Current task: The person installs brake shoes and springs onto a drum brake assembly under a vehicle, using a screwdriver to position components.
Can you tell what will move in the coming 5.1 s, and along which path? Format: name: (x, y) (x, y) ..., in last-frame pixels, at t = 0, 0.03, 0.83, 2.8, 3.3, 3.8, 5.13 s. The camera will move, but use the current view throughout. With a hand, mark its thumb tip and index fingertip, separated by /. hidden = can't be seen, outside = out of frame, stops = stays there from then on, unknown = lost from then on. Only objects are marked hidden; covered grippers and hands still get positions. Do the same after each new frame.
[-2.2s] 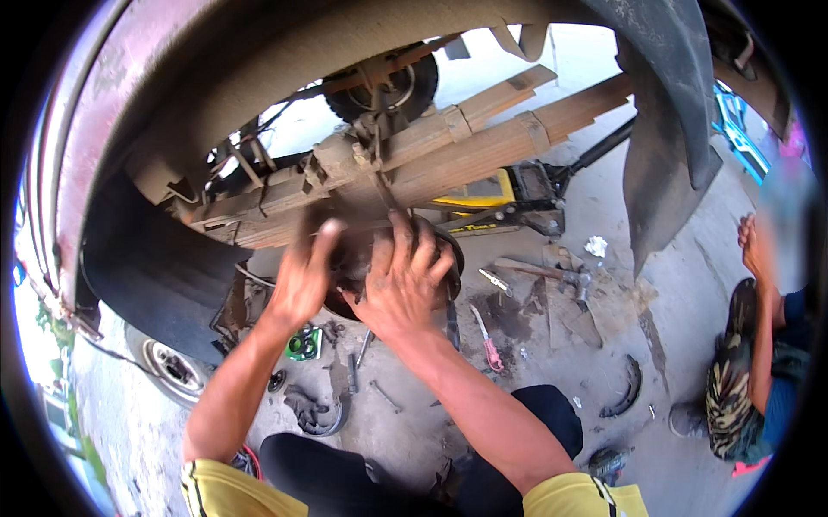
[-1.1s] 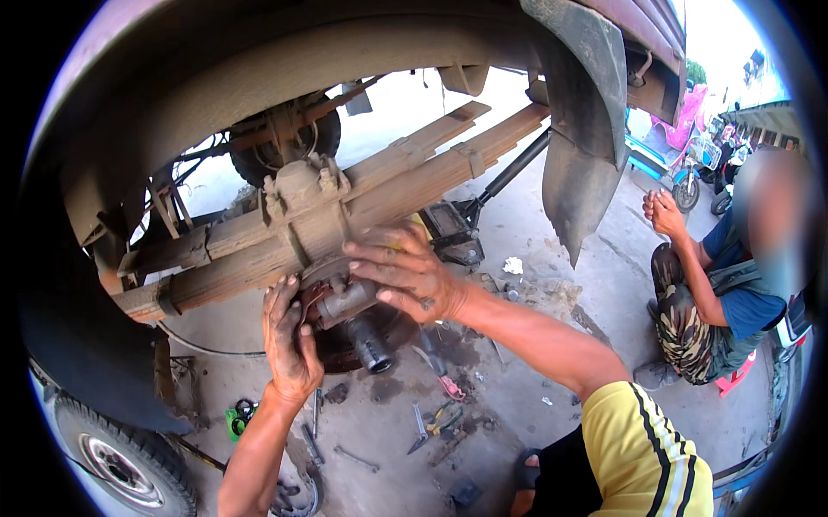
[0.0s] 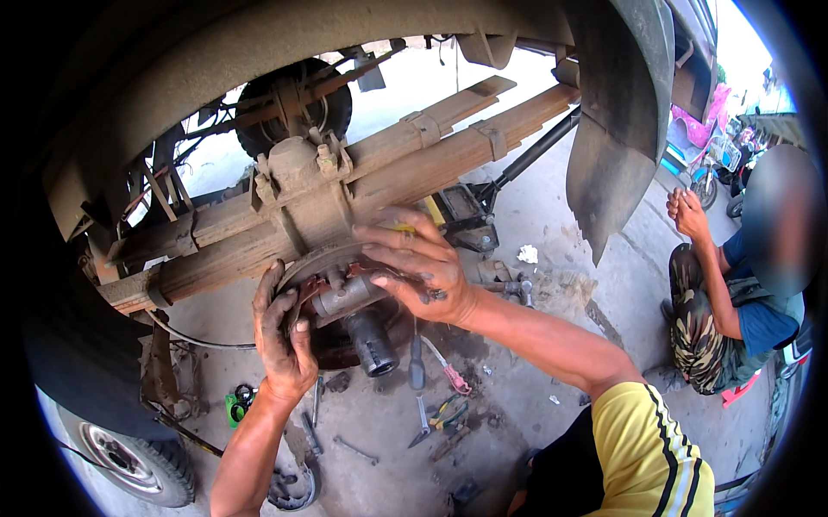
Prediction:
curved red-brown brake shoe: (386, 271) (385, 270) hidden hidden (377, 269) (365, 272) hidden
left hand: (302, 317)/(291, 292) (302, 319)/(292, 292) (299, 322)/(290, 293) (238, 299)/(221, 275) (291, 314)/(269, 273) (309, 323)/(283, 285) (314, 314)/(299, 289)
right hand: (379, 280)/(367, 253) (378, 282)/(364, 255) (368, 293)/(349, 279) unknown

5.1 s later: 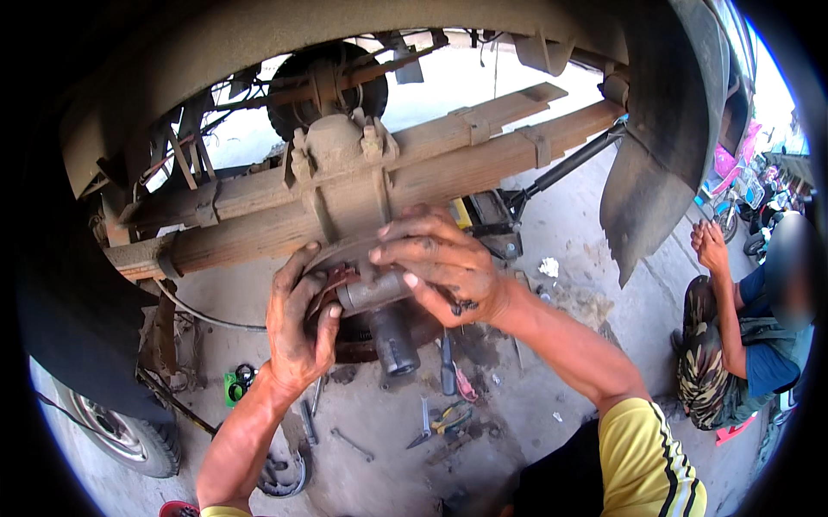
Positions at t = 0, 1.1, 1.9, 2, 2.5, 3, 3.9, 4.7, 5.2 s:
coiled brake return spring: hidden hidden hidden hidden hidden hidden hidden (305, 378) (344, 390)
left hand: (334, 305)/(321, 277) (352, 310)/(317, 273) (351, 312)/(313, 274) (349, 311)/(311, 273) (352, 308)/(315, 271) (363, 305)/(322, 259) unknown
right hand: (412, 273)/(388, 265) (415, 244)/(416, 226) (421, 244)/(438, 229) (416, 249)/(437, 240) (440, 300)/(452, 257) (393, 452)/(386, 450) (292, 397)/(285, 386) (299, 379)/(297, 378) (337, 402)/(335, 379)

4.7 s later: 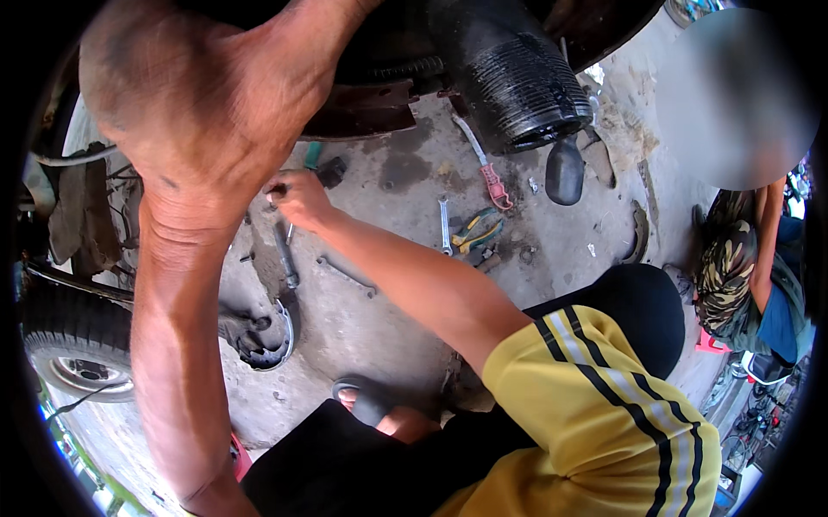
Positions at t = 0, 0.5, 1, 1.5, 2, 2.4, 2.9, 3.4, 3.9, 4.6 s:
coiled brake return spring: (276, 193) (330, 199) (342, 216) (383, 334) (621, 35) (572, 24) (557, 9) outside outside (615, 6)
right hand: (267, 196)/(264, 195) (321, 218)/(315, 184) (344, 221)/(337, 189) (398, 356)/(375, 268) (635, 61)/(594, 28) (577, 35)/(546, 6) (547, 2)/outside outside outside (623, 32)/(624, 72)

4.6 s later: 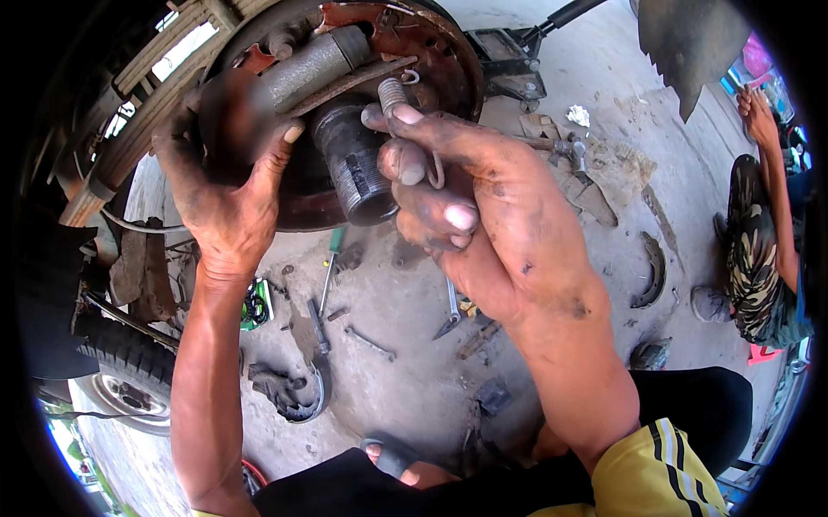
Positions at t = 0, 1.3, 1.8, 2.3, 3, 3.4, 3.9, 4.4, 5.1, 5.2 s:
coiled brake return spring: (393, 101) (411, 72) (412, 61) (414, 53) (398, 64) (386, 62) (401, 75) (422, 82) (425, 68) (422, 71)
curved red-brown brake shoe: (222, 114) (218, 108) (224, 110) (230, 114) (231, 120) (230, 119) (238, 112) stops
left hand: (295, 130)/(204, 97) (276, 134)/(192, 104) (279, 140)/(199, 105) (282, 144)/(200, 106) (278, 147)/(208, 107) (277, 150)/(203, 115) (285, 147)/(213, 103) (288, 145)/(212, 101) (293, 148)/(214, 113) (295, 149)/(213, 111)
right hand: (415, 110)/(413, 141) (412, 79)/(387, 98) (416, 67)/(384, 89) (417, 53)/(385, 74) (397, 38)/(365, 66) (368, 58)/(351, 85) (398, 91)/(411, 111) (431, 105)/(447, 100) (435, 69)/(430, 117) (435, 78)/(425, 124)

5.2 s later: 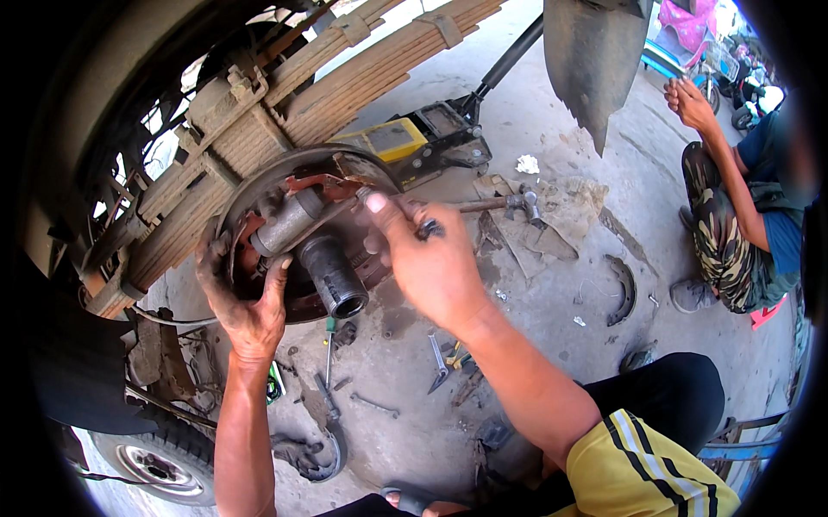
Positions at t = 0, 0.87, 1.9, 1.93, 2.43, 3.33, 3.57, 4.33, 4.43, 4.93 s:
coiled brake return spring: (365, 196) (366, 204) (380, 205) (381, 204) (358, 204) (340, 209) (339, 214) (357, 202) (355, 205) (356, 198)
curved red-brown brake shoe: (242, 240) (247, 241) (266, 241) (266, 241) (260, 236) (258, 229) (257, 234) (263, 215) stops
left hand: (287, 262)/(221, 237) (289, 258)/(230, 232) (303, 250)/(249, 227) (304, 251)/(250, 226) (298, 252)/(244, 230) (286, 254)/(243, 224) (291, 256)/(244, 225) (301, 220)/(240, 193) stops
right hand: (373, 203)/(375, 235) (374, 224)/(383, 203) (389, 188)/(375, 206) (391, 186)/(377, 204) (383, 185)/(364, 190) (365, 194)/(350, 197) (367, 197)/(353, 199) (364, 193)/(362, 205) (361, 206)/(359, 215) (398, 211)/(396, 165)

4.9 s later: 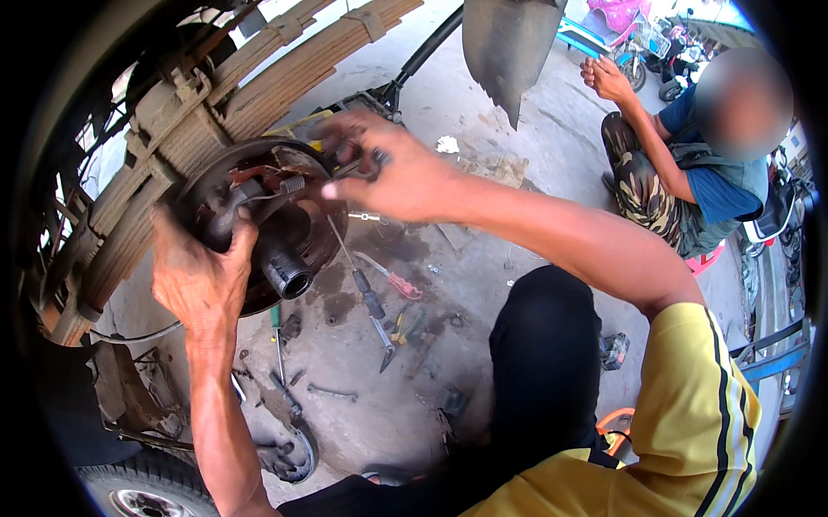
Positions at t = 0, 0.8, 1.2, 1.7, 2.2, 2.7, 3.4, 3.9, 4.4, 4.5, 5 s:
coiled brake return spring: (291, 186) (243, 210) (272, 215) (260, 218) (257, 223) (261, 217) (258, 218) (284, 199) (280, 206) (278, 207) (268, 215)
curved red-brown brake shoe: (207, 213) (200, 233) (205, 232) (203, 237) (203, 239) (203, 238) (203, 238) (202, 239) (206, 235) (204, 237) (195, 239)
curved red-brown brake shoe: (287, 164) (262, 177) (255, 175) (249, 175) (246, 177) (245, 173) (244, 176) (247, 170) (228, 184) (228, 185) hidden
left hand: (238, 209)/(180, 195) (236, 234)/(178, 210) (250, 236)/(186, 212) (246, 240)/(182, 215) (253, 240)/(186, 229) (243, 242)/(177, 219) (244, 237)/(179, 210) (234, 237)/(174, 211) (240, 236)/(178, 206) (239, 237)/(176, 207) (229, 236)/(180, 237)
right hand: (331, 194)/(327, 151) (286, 215)/(267, 204) (287, 219)/(272, 204) (285, 219)/(270, 203) (291, 218)/(271, 208) (276, 221)/(264, 201) (283, 220)/(278, 209) (281, 222)/(255, 179) (278, 228)/(237, 183) (279, 230)/(237, 185) (273, 235)/(237, 187)

